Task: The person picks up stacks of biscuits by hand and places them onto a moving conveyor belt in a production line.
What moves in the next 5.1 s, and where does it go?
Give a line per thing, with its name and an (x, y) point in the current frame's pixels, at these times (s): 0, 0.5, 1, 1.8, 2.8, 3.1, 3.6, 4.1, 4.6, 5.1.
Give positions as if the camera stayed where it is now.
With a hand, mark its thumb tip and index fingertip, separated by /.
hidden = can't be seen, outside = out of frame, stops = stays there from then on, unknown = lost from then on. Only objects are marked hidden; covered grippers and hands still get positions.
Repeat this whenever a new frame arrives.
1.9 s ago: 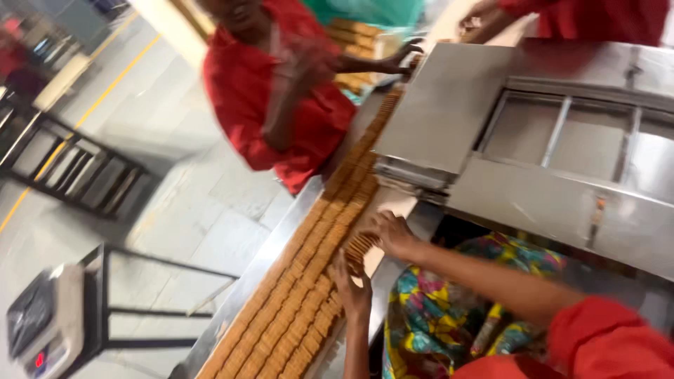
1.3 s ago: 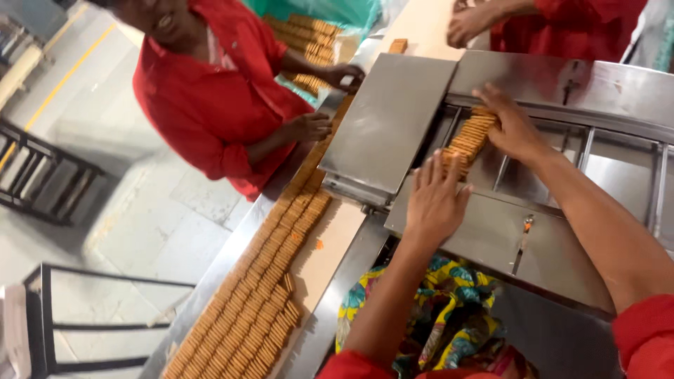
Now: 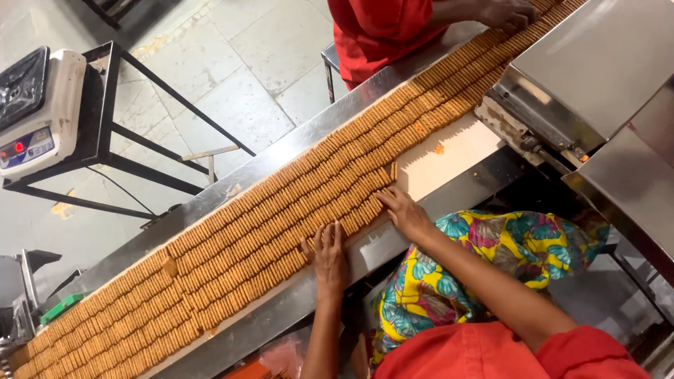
stack of biscuits: (360, 216) (387, 219) (612, 156) outside hidden hidden hidden hidden hidden hidden
stack of biscuits: hidden hidden hidden hidden (421, 192) (503, 146) outside hidden hidden hidden
stack of biscuits: hidden hidden hidden hidden hidden hidden hidden (387, 211) (365, 222) (393, 214)
left hand: (336, 248)/(336, 223) (380, 243)/(368, 217) (581, 182)/(584, 136) (580, 241)/(597, 205) (417, 210)/(411, 183) (489, 172)/(482, 136) outside (412, 246)/(407, 220) (356, 245)/(349, 223) (380, 236)/(380, 208)
right hand: (388, 215)/(378, 194) (403, 222)/(386, 203) (632, 170)/(614, 136) outside (437, 195)/(425, 174) (529, 151)/(510, 128) outside (646, 165)/(642, 132) (377, 213)/(377, 204) (403, 230)/(391, 202)

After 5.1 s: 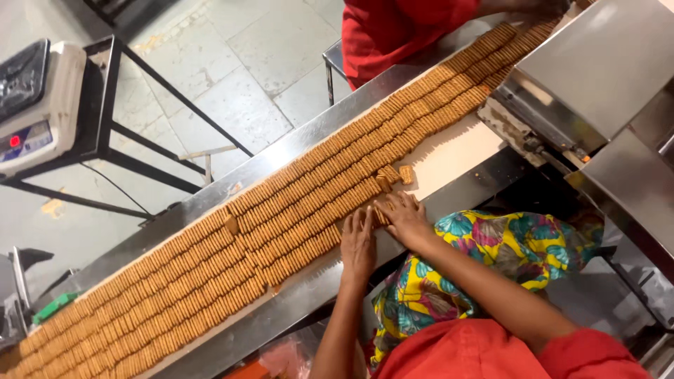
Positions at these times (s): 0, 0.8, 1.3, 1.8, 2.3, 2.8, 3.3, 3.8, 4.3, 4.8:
stack of biscuits: (378, 214) outside outside hidden hidden hidden hidden hidden hidden hidden
stack of biscuits: hidden hidden hidden (389, 179) (414, 187) (616, 124) (645, 117) hidden hidden hidden
stack of biscuits: hidden hidden hidden hidden hidden hidden hidden (375, 206) (387, 220) (481, 164)
left hand: (365, 236)/(366, 208) outside outside (367, 224)/(361, 190) (408, 213)/(398, 183) (574, 162)/(582, 116) (659, 202)/(654, 159) (368, 241)/(361, 217) (362, 248)/(367, 224) (460, 194)/(453, 166)
right hand: (388, 230)/(377, 203) outside outside (421, 175)/(423, 153) (432, 193)/(418, 169) (628, 137)/(631, 104) outside (501, 189)/(490, 169) (414, 220)/(401, 193) (511, 173)/(495, 149)

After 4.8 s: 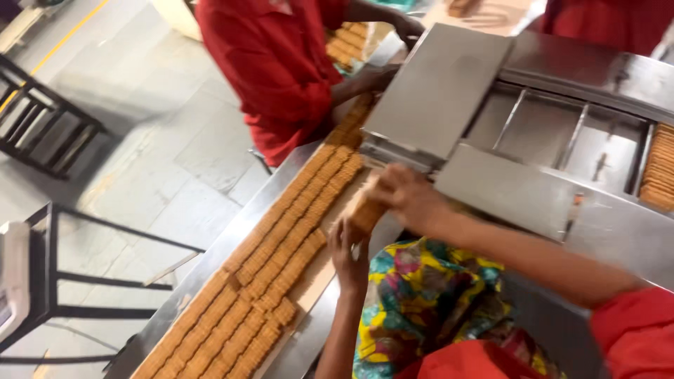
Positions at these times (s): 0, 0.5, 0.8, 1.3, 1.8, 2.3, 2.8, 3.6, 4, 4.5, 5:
stack of biscuits: (368, 208) (532, 106) (585, 145) hidden hidden hidden hidden hidden hidden hidden hidden
stack of biscuits: hidden hidden hidden (329, 235) (355, 232) (470, 139) (588, 136) hidden hidden hidden hidden
stack of biscuits: hidden hidden hidden hidden hidden hidden hidden (315, 277) (345, 261) (517, 123) (556, 110)
left hand: (365, 236)/(345, 217) (543, 164)/(526, 134) (455, 240)/(458, 213) (313, 273)/(303, 253) (349, 253)/(337, 232) (466, 172)/(448, 137) (562, 229)/(559, 190) (306, 308)/(296, 286) (345, 283)/(329, 262) (505, 159)/(488, 119) (559, 165)/(549, 129)
right hand: (393, 208)/(369, 194) (584, 79)/(576, 49) (596, 94)/(578, 70) (357, 230)/(338, 210) (370, 233)/(354, 219) (489, 146)/(480, 115) (601, 72)/(590, 55) (336, 273)/(319, 254) (360, 264)/(343, 248) (539, 115)/(517, 95) (585, 63)/(580, 62)

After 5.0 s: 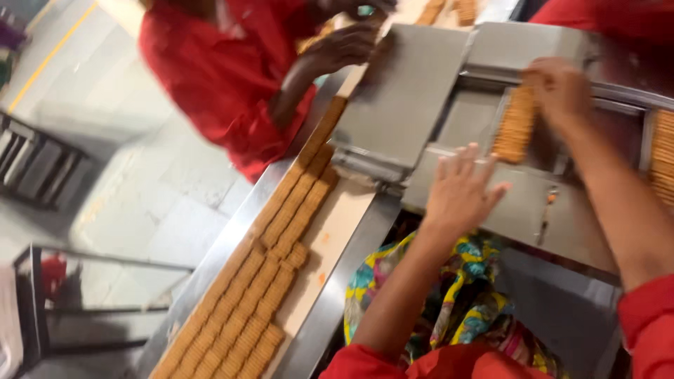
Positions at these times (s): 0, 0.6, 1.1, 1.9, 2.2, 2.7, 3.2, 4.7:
stack of biscuits: hidden (312, 251) (327, 256) (435, 157) (513, 114) hidden hidden hidden
stack of biscuits: hidden hidden hidden hidden hidden (296, 294) (294, 301) (583, 133)
left hand: (511, 189)/(500, 152) (298, 289)/(287, 269) (311, 286)/(306, 262) (429, 181)/(405, 143) (534, 166)/(517, 131) (364, 287)/(351, 263) (294, 333)/(279, 315) (563, 185)/(566, 168)
right hand: (540, 77)/(535, 75) (331, 235)/(323, 219) (345, 256)/(327, 237) (452, 162)/(435, 140) (522, 107)/(509, 80) (512, 112)/(503, 97) (328, 294)/(313, 272) (606, 90)/(596, 70)

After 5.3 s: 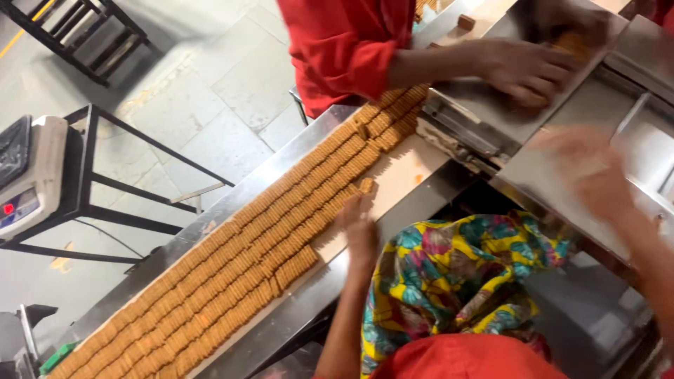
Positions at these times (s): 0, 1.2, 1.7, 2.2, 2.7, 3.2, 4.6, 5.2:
stack of biscuits: (335, 208) (476, 143) (610, 101) hidden hidden hidden hidden hidden
stack of biscuits: hidden hidden hidden (335, 231) (334, 248) (396, 192) hidden hidden
stack of biscuits: hidden hidden hidden hidden hidden hidden (348, 221) (386, 201)
left hand: (366, 218)/(367, 191) (462, 170)/(449, 128) (578, 177)/(571, 138) (334, 265)/(323, 244) (316, 282)/(307, 258) (400, 218)/(379, 192) (334, 250)/(322, 231) (385, 220)/(368, 199)
right hand: (557, 165)/(548, 152) (496, 144)/(480, 120) (645, 71)/(658, 39) (477, 206)/(462, 178) (355, 250)/(341, 226) (421, 190)/(396, 182) (378, 220)/(364, 205) (411, 191)/(389, 178)

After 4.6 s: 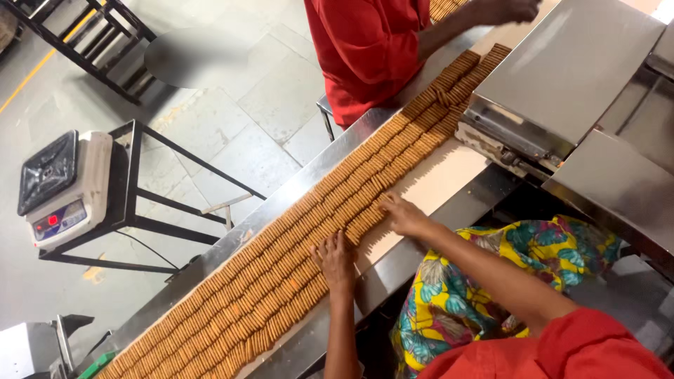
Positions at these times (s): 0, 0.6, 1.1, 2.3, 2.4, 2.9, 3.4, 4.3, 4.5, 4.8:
stack of biscuits: (364, 221) (405, 203) (652, 113) hidden hidden hidden hidden hidden hidden hidden
stack of biscuits: hidden hidden hidden (357, 248) (357, 247) (393, 253) (553, 185) (665, 150) outside outside
left hand: (350, 250)/(339, 230) (403, 222)/(386, 201) (625, 151)/(629, 100) (337, 283)/(327, 260) (332, 287)/(329, 263) (388, 276)/(374, 254) (528, 215)/(523, 177) (657, 181)/(667, 136) outside (561, 259)/(581, 236)
right hand: (394, 222)/(381, 207) (430, 194)/(408, 180) outside/(658, 82) (384, 237)/(373, 222) (391, 247)/(375, 225) (415, 256)/(394, 236) (583, 202)/(556, 164) outside/(668, 114) outside outside

